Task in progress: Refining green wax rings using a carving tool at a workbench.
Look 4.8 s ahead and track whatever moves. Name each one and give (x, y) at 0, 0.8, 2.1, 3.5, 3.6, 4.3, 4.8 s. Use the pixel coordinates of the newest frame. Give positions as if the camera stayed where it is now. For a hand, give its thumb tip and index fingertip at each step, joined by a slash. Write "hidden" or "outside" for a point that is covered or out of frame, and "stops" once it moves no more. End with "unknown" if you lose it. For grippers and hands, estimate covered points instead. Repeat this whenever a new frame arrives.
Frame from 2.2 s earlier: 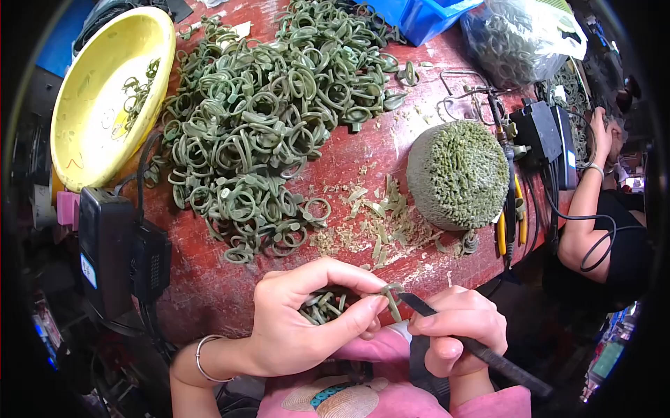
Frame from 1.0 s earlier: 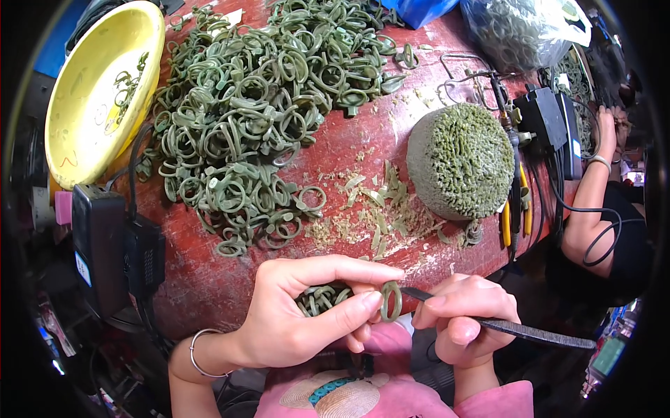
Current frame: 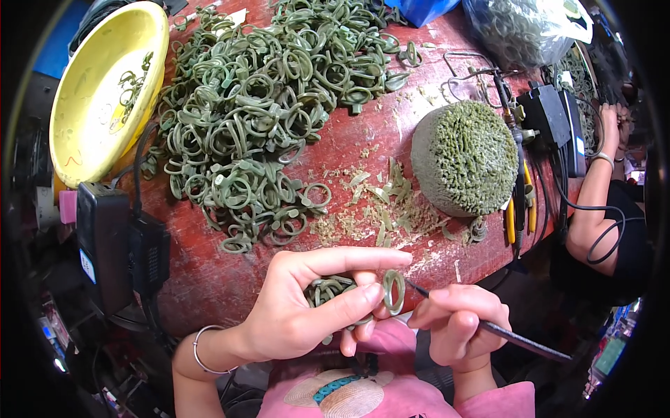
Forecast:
flat metal carving tool: (487, 326) (469, 356) (465, 354) (461, 346) (462, 346) (504, 187) (559, 249)
black soldering iron: (514, 130) (514, 130) (514, 130) (514, 130) (514, 130) (504, 131) (547, 165)
green wax ring: (394, 292) (388, 299) (377, 273) (377, 265) (380, 267) (355, 262) (350, 262)
handful of green wax rings: (330, 292) (328, 303) (331, 291) (337, 301) (338, 301) (312, 267) (314, 271)
left hand: (378, 292)/(402, 259) (381, 307)/(384, 265) (371, 279)/(365, 250) (365, 263)/(378, 249) (365, 263)/(379, 249) (361, 258)/(353, 236) (354, 259)/(366, 230)
right hand: (447, 319)/(435, 293) (450, 359)/(443, 326) (421, 336)/(422, 307) (411, 331)/(408, 299) (410, 331)/(405, 298) (505, 142)/(514, 121) (545, 183)/(542, 146)

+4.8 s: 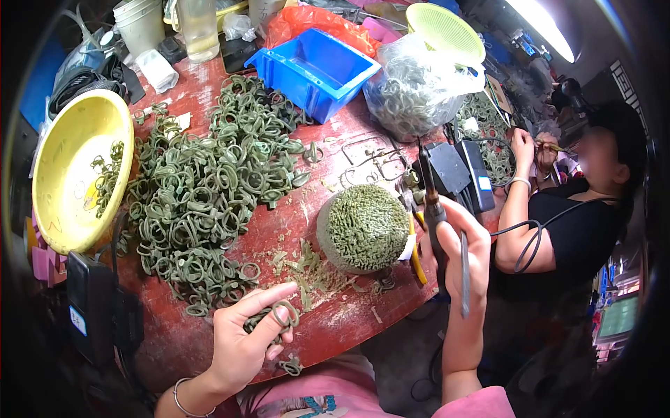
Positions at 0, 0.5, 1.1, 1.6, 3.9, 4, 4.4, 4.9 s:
flat metal carving tool: (465, 274) (434, 312) (392, 344) (390, 345) (423, 327) (431, 314) (412, 238) (392, 352)
black soldering iron: (433, 214) (417, 277) (363, 326) (363, 328) (408, 292) (417, 274) (406, 182) (393, 197)
green wax ring: (285, 315) (292, 314) (301, 319) (301, 321) (292, 314) (291, 312) (293, 311) (292, 319)
right hand: (437, 228)/(431, 200) (407, 294)/(431, 278) (357, 342)/(377, 325) (350, 346)/(375, 321) (393, 313)/(408, 297) (404, 290)/(417, 278) (414, 197)/(417, 184) (339, 357)/(327, 327)

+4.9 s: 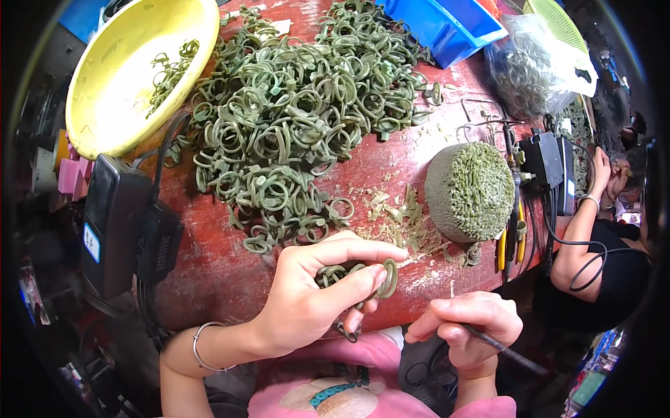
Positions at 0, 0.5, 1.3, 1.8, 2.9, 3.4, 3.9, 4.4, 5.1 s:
flat metal carving tool: (490, 341) (488, 321) (486, 345) (486, 340) (480, 340) (474, 337) (479, 336) (482, 335) (488, 333)
green wax ring: (386, 279) (387, 288) (409, 300) (411, 302) (409, 312) (400, 309) (403, 309) stops
handful of green wax rings: (338, 277) (338, 283) (342, 320) (345, 319) (346, 308) (342, 315) (350, 316) (354, 315) (349, 308)
left hand: (379, 271)/(396, 257) (379, 278)/(401, 264) (380, 311)/(389, 308) (382, 311)/(393, 306) (387, 308)/(395, 295) (384, 313)/(406, 287) (386, 311)/(410, 286) (389, 310)/(410, 284) (392, 312)/(414, 288)
right hand: (426, 335)/(430, 298) (441, 316)/(430, 294) (471, 365)/(453, 322) (470, 355)/(451, 324) (459, 351)/(453, 313) (455, 348)/(439, 310) (454, 336)/(439, 307) (452, 336)/(440, 304) (472, 338)/(451, 308)

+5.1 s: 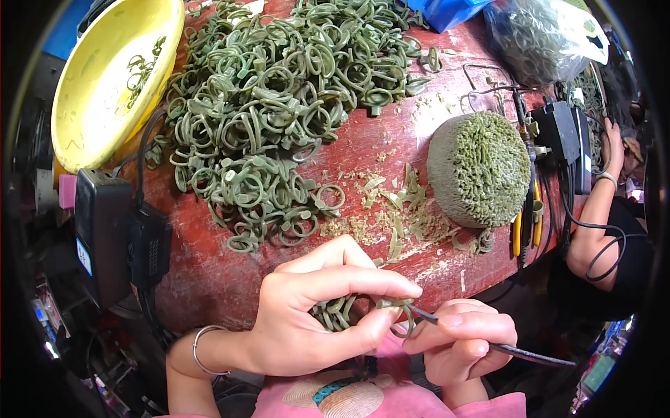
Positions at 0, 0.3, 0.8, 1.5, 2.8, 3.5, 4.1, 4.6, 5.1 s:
flat metal carving tool: (492, 346) (493, 342) (486, 348) (484, 353) (480, 364) (483, 358) (485, 358) (482, 388) (443, 347)
handful of green wax rings: (335, 311) (333, 315) (331, 316) (329, 323) (332, 323) (332, 321) (332, 327) (331, 318) (338, 316)
left hand: (385, 315)/(409, 289) (388, 315)/(408, 290) (381, 314)/(402, 291) (369, 312)/(390, 301) (377, 322)/(398, 297) (375, 315)/(399, 296) (371, 318)/(394, 306) (379, 312)/(386, 265) (381, 320)/(394, 321)
right hand: (473, 353)/(452, 313) (460, 343)/(439, 328) (465, 352)/(460, 317) (461, 345)/(446, 332) (456, 382)/(450, 334) (451, 355)/(449, 326) (437, 335)/(437, 352) (460, 369)/(457, 328) (386, 324)/(413, 300)

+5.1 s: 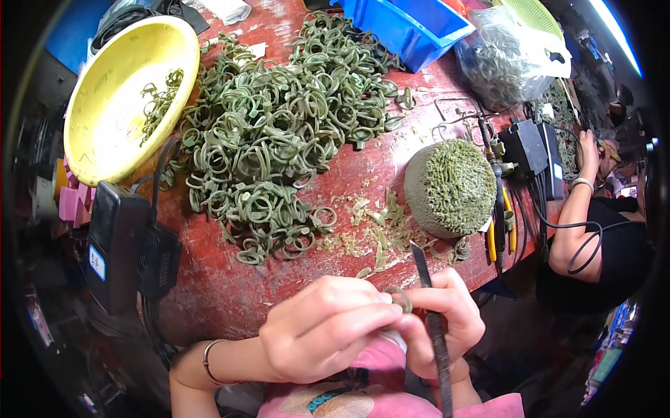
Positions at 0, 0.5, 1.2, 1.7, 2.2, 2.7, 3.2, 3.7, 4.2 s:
flat metal carving tool: (435, 332) (432, 338) (492, 341) (389, 355) (424, 326) (366, 264) (386, 271) (425, 287) (466, 300)
green wax ring: (399, 300) (397, 306) (394, 304) (353, 260) (301, 238) (254, 215) hidden hidden hidden
handful of green wax rings: (340, 311) (346, 309) (339, 309) (306, 288) (338, 285) (282, 262) (309, 249) (306, 263) (313, 272)
green wax ring: hidden hidden hidden hidden hidden hidden (362, 223) (362, 251) (357, 254)
left hand: (378, 313)/(390, 306) (392, 331)/(396, 278) (382, 316)/(404, 283) (318, 230)/(358, 224) (345, 229)/(386, 243) (278, 194)/(304, 225) (353, 248)/(348, 231) (346, 263)/(352, 255) (345, 269)/(362, 269)
right hand: (382, 319)/(404, 293) (399, 315)/(406, 299) (431, 326)/(429, 296) (354, 340)/(361, 323) (372, 271)/(387, 263) (339, 231)/(339, 216) (380, 247)/(368, 221) (388, 258)/(388, 237) (416, 303)/(420, 256)

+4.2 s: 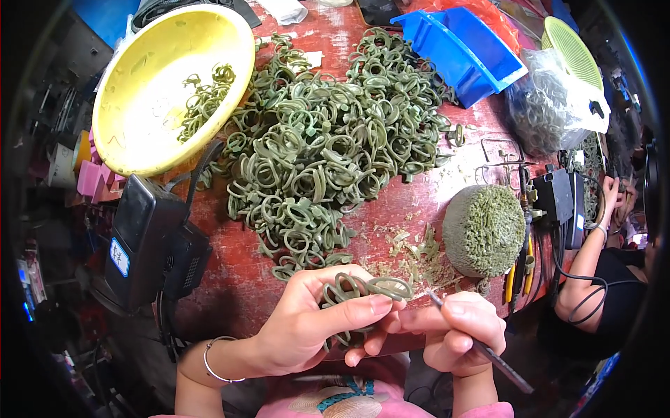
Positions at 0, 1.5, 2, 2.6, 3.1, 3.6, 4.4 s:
handful of green wax rings: (345, 300) (345, 314) (342, 315) (343, 321) (342, 324) (340, 325) (339, 315)
green wax ring: (389, 288) (399, 300) (397, 301) (397, 305) (396, 306) (394, 301) (396, 298)
left hand: (378, 302)/(391, 301) (378, 302)/(392, 277) (380, 308)/(372, 286) (381, 319)/(373, 296) (380, 319)/(369, 297) (375, 313)/(366, 294) (378, 303)/(363, 291)
right hand: (435, 339)/(449, 302) (420, 318)/(421, 293) (422, 324)/(417, 302) (408, 323)/(415, 297) (410, 334)/(416, 306) (401, 323)/(411, 301) (408, 330)/(418, 307)

